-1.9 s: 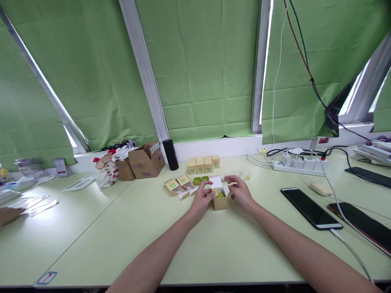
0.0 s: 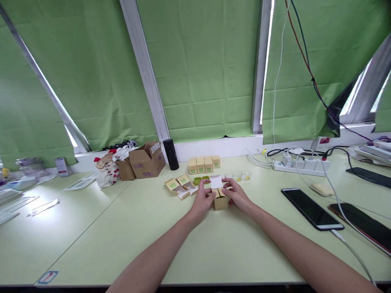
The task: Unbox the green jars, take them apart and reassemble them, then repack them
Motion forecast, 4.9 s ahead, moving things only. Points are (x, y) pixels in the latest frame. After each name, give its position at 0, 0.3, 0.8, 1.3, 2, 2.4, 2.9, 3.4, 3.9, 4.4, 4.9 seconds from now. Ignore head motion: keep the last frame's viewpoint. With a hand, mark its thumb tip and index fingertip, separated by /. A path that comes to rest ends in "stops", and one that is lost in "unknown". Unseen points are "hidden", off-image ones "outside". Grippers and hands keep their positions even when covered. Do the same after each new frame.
right hand: (221, 190)/(222, 183) (221, 190)/(221, 183) (221, 190)/(221, 183) (221, 191)/(221, 183) (223, 189)/(222, 187) (224, 193)/(224, 193) (223, 196)/(224, 196) (223, 191)/(223, 187) stops

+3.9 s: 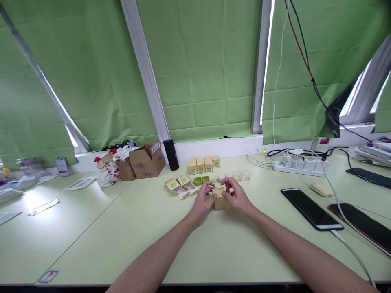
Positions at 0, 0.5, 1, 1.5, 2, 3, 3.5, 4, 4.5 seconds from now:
small kraft box with green label: (220, 200) (220, 200) (220, 199) (220, 198) (220, 196) (219, 194) (219, 194) (219, 193) (222, 163)
left hand: (220, 194)/(215, 188) (220, 195)/(215, 188) (219, 196)/(216, 187) (211, 189)/(210, 185) (208, 193)/(209, 185) (207, 195)/(210, 192) (212, 199)/(214, 197) stops
right hand: (223, 193)/(222, 186) (224, 195)/(221, 187) (223, 196)/(221, 186) (228, 196)/(223, 182) (227, 199)/(221, 180) (232, 196)/(226, 194) (228, 203)/(223, 186) (224, 199)/(222, 187) (226, 166)/(225, 158)

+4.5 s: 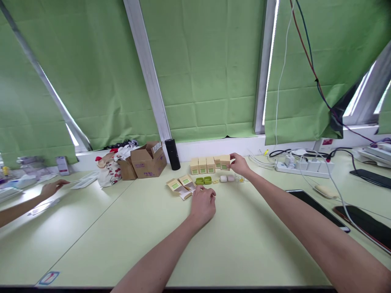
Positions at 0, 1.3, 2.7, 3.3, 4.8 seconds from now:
green square jar shell: (200, 181) (200, 181) (200, 181) (202, 180) (219, 187)
left hand: (212, 198)/(216, 198) (214, 199)/(218, 199) (211, 194)/(215, 194) (200, 184)/(202, 178) (216, 193)/(215, 181)
right hand: (228, 166)/(227, 158) (224, 171)/(221, 168) (226, 200)/(223, 199) (226, 200)/(223, 199) (223, 193)/(221, 180)

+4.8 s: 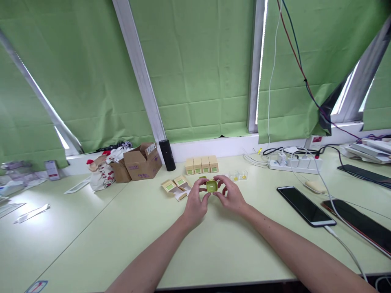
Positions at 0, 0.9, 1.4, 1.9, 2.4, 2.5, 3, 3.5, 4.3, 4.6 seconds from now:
left hand: (209, 193)/(208, 181) (206, 190)/(209, 180) (207, 187)/(207, 181) (207, 186)/(209, 184) (206, 186)/(209, 191) (206, 187)/(208, 192) (207, 188)/(207, 189) (210, 191)/(207, 185) (211, 193)/(212, 182) (208, 189)/(204, 177)
right hand: (216, 192)/(214, 180) (216, 190)/(216, 180) (214, 189)/(214, 176) (215, 189)/(213, 179) (214, 189)/(213, 178) (214, 189)/(213, 178) (214, 187)/(214, 180) stops

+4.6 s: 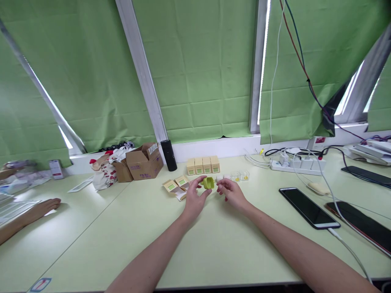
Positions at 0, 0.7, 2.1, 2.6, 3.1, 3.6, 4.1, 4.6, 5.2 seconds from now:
green square jar shell: (208, 183) (205, 181) (206, 183) (209, 185) (210, 186) (211, 187) (212, 188) (213, 189) (213, 191)
left hand: (209, 189)/(206, 177) (208, 187)/(202, 177) (209, 190)/(203, 179) (212, 191)/(206, 180) (213, 194)/(208, 181) (214, 194)/(209, 181) (216, 196)/(212, 183) (217, 198)/(214, 184) (218, 199)/(214, 184)
right hand: (218, 185)/(218, 186) (219, 195)/(216, 195) (218, 198)/(212, 200) (218, 184)/(217, 184) (222, 179)/(220, 185) (217, 185)/(216, 184) (219, 189)/(215, 187) (220, 189)/(215, 190) (221, 190)/(216, 193)

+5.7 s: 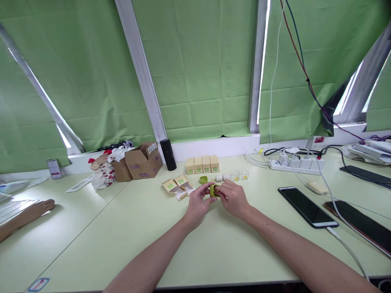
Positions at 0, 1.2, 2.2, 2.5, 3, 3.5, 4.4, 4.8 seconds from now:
left hand: (217, 199)/(214, 185) (209, 188)/(209, 183) (211, 189)/(211, 191) stops
right hand: (219, 190)/(215, 194) (220, 192)/(214, 180) stops

